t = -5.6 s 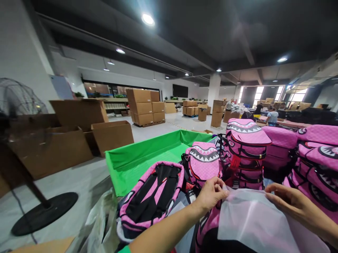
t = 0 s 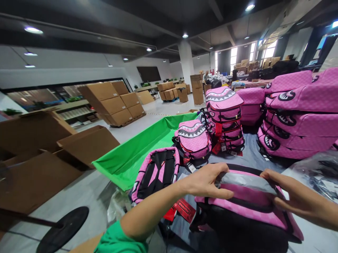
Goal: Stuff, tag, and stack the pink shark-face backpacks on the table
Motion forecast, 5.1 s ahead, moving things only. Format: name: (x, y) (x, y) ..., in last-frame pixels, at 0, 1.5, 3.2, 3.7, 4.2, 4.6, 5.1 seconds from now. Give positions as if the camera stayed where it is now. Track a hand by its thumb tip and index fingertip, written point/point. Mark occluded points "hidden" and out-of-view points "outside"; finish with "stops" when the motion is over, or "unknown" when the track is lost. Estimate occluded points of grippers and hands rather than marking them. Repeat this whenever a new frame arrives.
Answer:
pink shark-face backpack: (246, 214) (250, 204) (239, 211) (239, 198) (240, 199) (240, 200) (244, 197)
translucent white wrapping sheet: (247, 184) (250, 206) (252, 201) (249, 212) (245, 194) (244, 190) (260, 180)
left hand: (227, 193)/(226, 180) (230, 199)/(229, 191) (237, 200)/(225, 195) (222, 208)/(212, 214) (216, 196)/(216, 201) (256, 166)/(246, 156) (239, 177)/(236, 179)
right hand: (266, 191)/(259, 185) (262, 195)/(255, 189) (283, 199)/(289, 204) (279, 231)/(287, 225) (282, 211)/(269, 209) (283, 210)/(271, 210) (277, 196)/(267, 196)

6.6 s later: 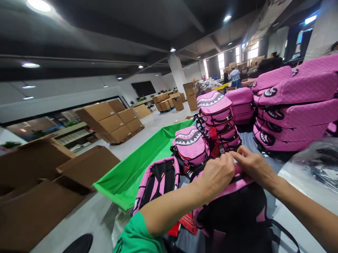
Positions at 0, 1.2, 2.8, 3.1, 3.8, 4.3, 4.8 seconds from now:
pink shark-face backpack: (232, 207) (228, 201) hidden (241, 178) (235, 191) (235, 195) (237, 192)
translucent white wrapping sheet: hidden (219, 173) hidden (236, 155) (241, 164) (241, 169) (245, 166)
left hand: (230, 164)/(228, 160) (238, 158)/(233, 169) unknown
right hand: (240, 156)/(231, 156) (240, 156)/(230, 154) outside unknown

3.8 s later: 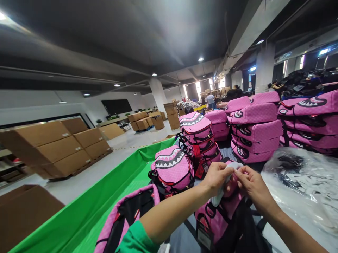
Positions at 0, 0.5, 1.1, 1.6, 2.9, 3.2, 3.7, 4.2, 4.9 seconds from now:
pink shark-face backpack: (224, 211) (225, 216) (226, 212) (232, 211) (208, 184) (208, 184) (208, 184) (208, 182) (207, 187)
translucent white wrapping sheet: (226, 180) (227, 184) (229, 181) (232, 181) (201, 160) stops
translucent white wrapping sheet: hidden hidden hidden hidden outside outside outside (274, 252) hidden
left hand: (240, 165)/(233, 177) (241, 171)/(238, 177) (241, 167)/(225, 156) unknown
right hand: (235, 169)/(238, 178) (227, 172)/(232, 179) (241, 174)/(251, 184) (246, 175)/(252, 181) outside outside outside (274, 239)/(275, 235) (216, 183)/(216, 182)

